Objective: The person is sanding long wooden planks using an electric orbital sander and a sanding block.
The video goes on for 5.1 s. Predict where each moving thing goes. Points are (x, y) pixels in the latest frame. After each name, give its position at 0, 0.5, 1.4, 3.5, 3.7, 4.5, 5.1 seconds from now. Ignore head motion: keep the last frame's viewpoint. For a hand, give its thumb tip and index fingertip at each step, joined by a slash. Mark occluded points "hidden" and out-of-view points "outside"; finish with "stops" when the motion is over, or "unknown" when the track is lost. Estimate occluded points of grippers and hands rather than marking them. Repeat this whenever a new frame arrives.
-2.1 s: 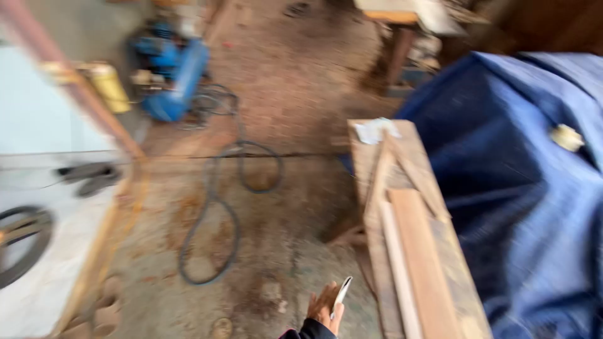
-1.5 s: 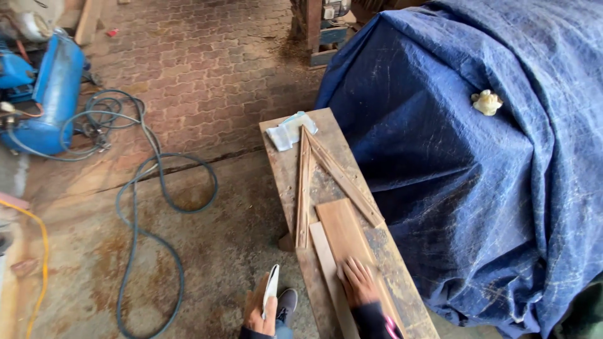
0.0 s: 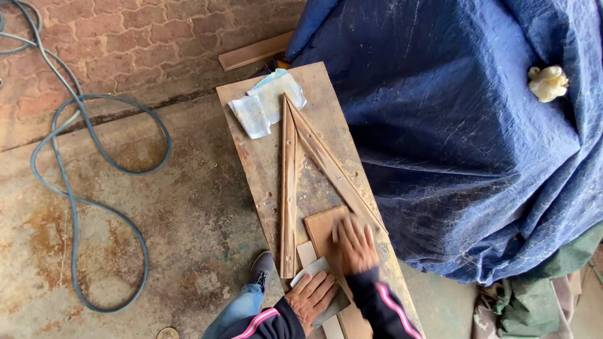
white-backed folded sandpaper: (320, 290) (317, 288) (243, 243) hidden hidden outside outside
small brown sandpaper piece: (351, 231) (347, 218) (355, 285) (279, 120) stops
wide reddish wooden plank: (351, 297) (351, 297) (351, 297) (351, 297) (351, 297) outside outside
left hand: (321, 311)/(334, 287) (319, 310)/(332, 287) (238, 257)/(241, 250) unknown
right hand: (347, 248)/(341, 227) (343, 241)/(338, 221) (339, 291)/(336, 271) (269, 157)/(276, 134) (281, 176)/(295, 162) outside outside

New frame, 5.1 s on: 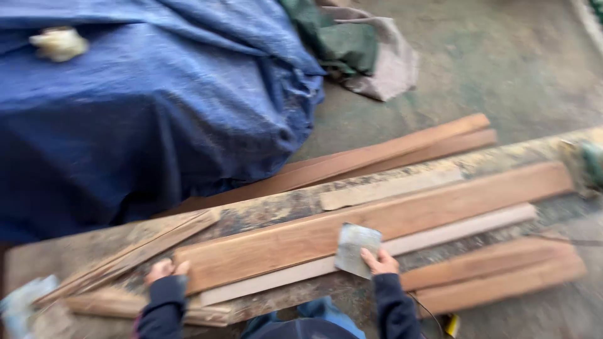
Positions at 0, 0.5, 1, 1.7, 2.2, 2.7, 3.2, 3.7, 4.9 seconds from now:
white-backed folded sandpaper: (358, 250) (231, 272) (64, 316) (69, 325) stops
wide reddish wooden plank: (377, 222) (397, 225) stops
teal electric orbital sander: (586, 168) (586, 168) (586, 168) (586, 168) (586, 168) (586, 168) (595, 157) (600, 170) (492, 195)
left hand: (192, 263)/(175, 260) (216, 279)/(214, 264) (73, 319)/(27, 326) (312, 257)/(286, 239) (377, 246)/(357, 223) (459, 235)/(450, 207) (479, 235)/(470, 224) (452, 209)/(446, 198) (461, 246)/(452, 250)

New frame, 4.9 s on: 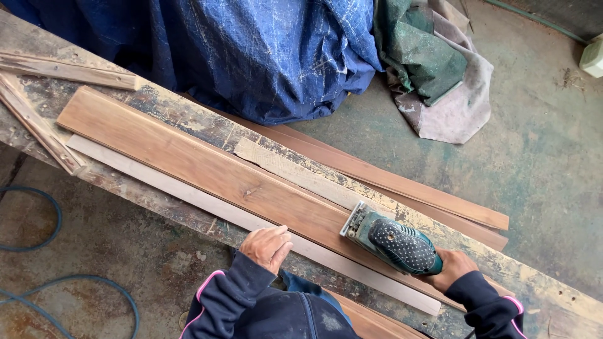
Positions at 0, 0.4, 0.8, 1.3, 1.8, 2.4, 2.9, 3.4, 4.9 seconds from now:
teal electric orbital sander: (391, 242) (368, 234) (346, 225) (319, 218) (308, 203) (289, 190) (249, 175) (229, 163) (104, 103)
left hand: (294, 249)/(284, 246) (281, 238)/(279, 228) (265, 229)/(263, 219) (293, 191)/(289, 171) (313, 182)/(297, 181) (281, 158)/(272, 165) (239, 142)/(233, 153) (213, 127)/(210, 140) (72, 59)/(84, 68)
right hand: (414, 274)/(423, 259) (391, 267)/(398, 246) (366, 257)/(375, 234) (331, 245)/(343, 223) (314, 227)/(326, 211) (296, 213)/(306, 198) (256, 199)/(268, 184) (238, 187)/(250, 174) (112, 125)/(128, 112)

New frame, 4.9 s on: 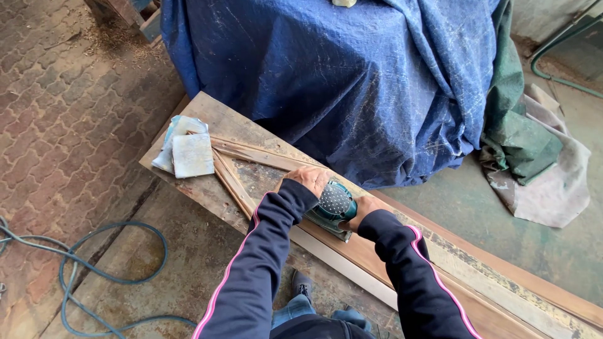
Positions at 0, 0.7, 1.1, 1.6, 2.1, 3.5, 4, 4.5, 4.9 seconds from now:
teal electric orbital sander: (331, 204) (313, 193) (356, 217) (442, 265) (520, 325) (474, 297) (411, 261) (347, 216) (307, 189)
left hand: (328, 172)/(325, 175) (309, 161)/(304, 167) (353, 183)/(343, 192) (446, 233)/(432, 239) (535, 302)/(517, 302) (476, 277)/(465, 277) (409, 220)/(396, 231) (340, 174)/(333, 186) (297, 147)/(294, 157)
right hand: (341, 228)/(347, 213) (323, 216)/(331, 203) (365, 240)/(371, 226) (446, 288)/(452, 275) outside/(530, 337) (478, 317)/(487, 302) (419, 281)/(426, 266) (359, 237)/(365, 225) (318, 208)/(326, 195)

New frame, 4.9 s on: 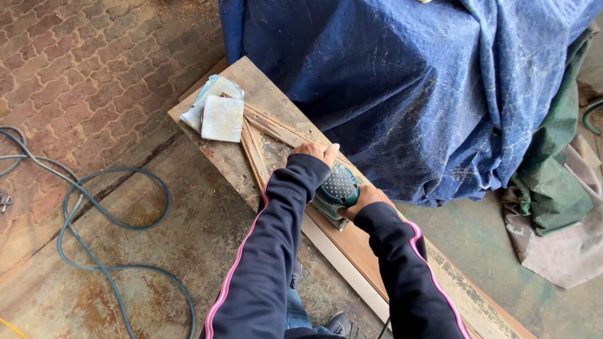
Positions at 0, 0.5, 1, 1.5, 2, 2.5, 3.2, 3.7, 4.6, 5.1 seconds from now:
teal electric orbital sander: (335, 190) (324, 177) (369, 221) (417, 281) (364, 218) (315, 174) (307, 180) (326, 199) outside outside
left hand: (337, 145)/(330, 154) (328, 131)/(318, 143) (371, 173)/(360, 185) (421, 238)/(409, 245) (363, 172)/(355, 185) (310, 127)/(305, 137) (305, 133)/(299, 147) (328, 152)/(319, 165) (453, 307)/(441, 310) outside
right hand: (342, 213)/(353, 202) (331, 202)/(342, 188) (372, 244)/(381, 231) (416, 303)/(429, 293) (366, 242)/(379, 231) (320, 198)/(332, 186) (309, 202)/(324, 191) (329, 223)/(347, 213) outside outside

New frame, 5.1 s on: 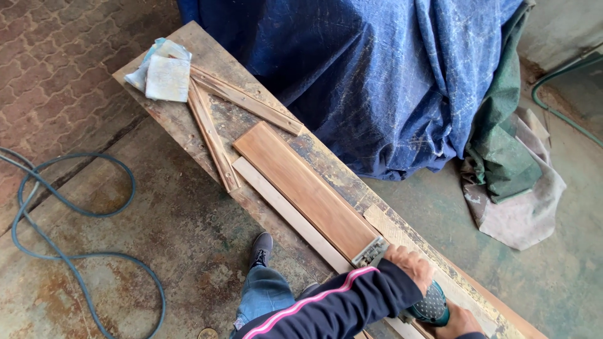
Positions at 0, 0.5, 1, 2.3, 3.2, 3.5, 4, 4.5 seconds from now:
teal electric orbital sander: (419, 297) (385, 254) (416, 282) (452, 318) outside outside outside (417, 295)
left hand: (429, 269)/(420, 268) (394, 227)/(381, 230) (427, 251)/(411, 253) (466, 292)/(453, 291) outside outside outside (427, 274)/(413, 277)
right hand: (424, 321)/(433, 302) (388, 279)/(399, 266) (416, 306)/(425, 290) outside/(461, 328) outside outside outside (424, 319)/(428, 303)

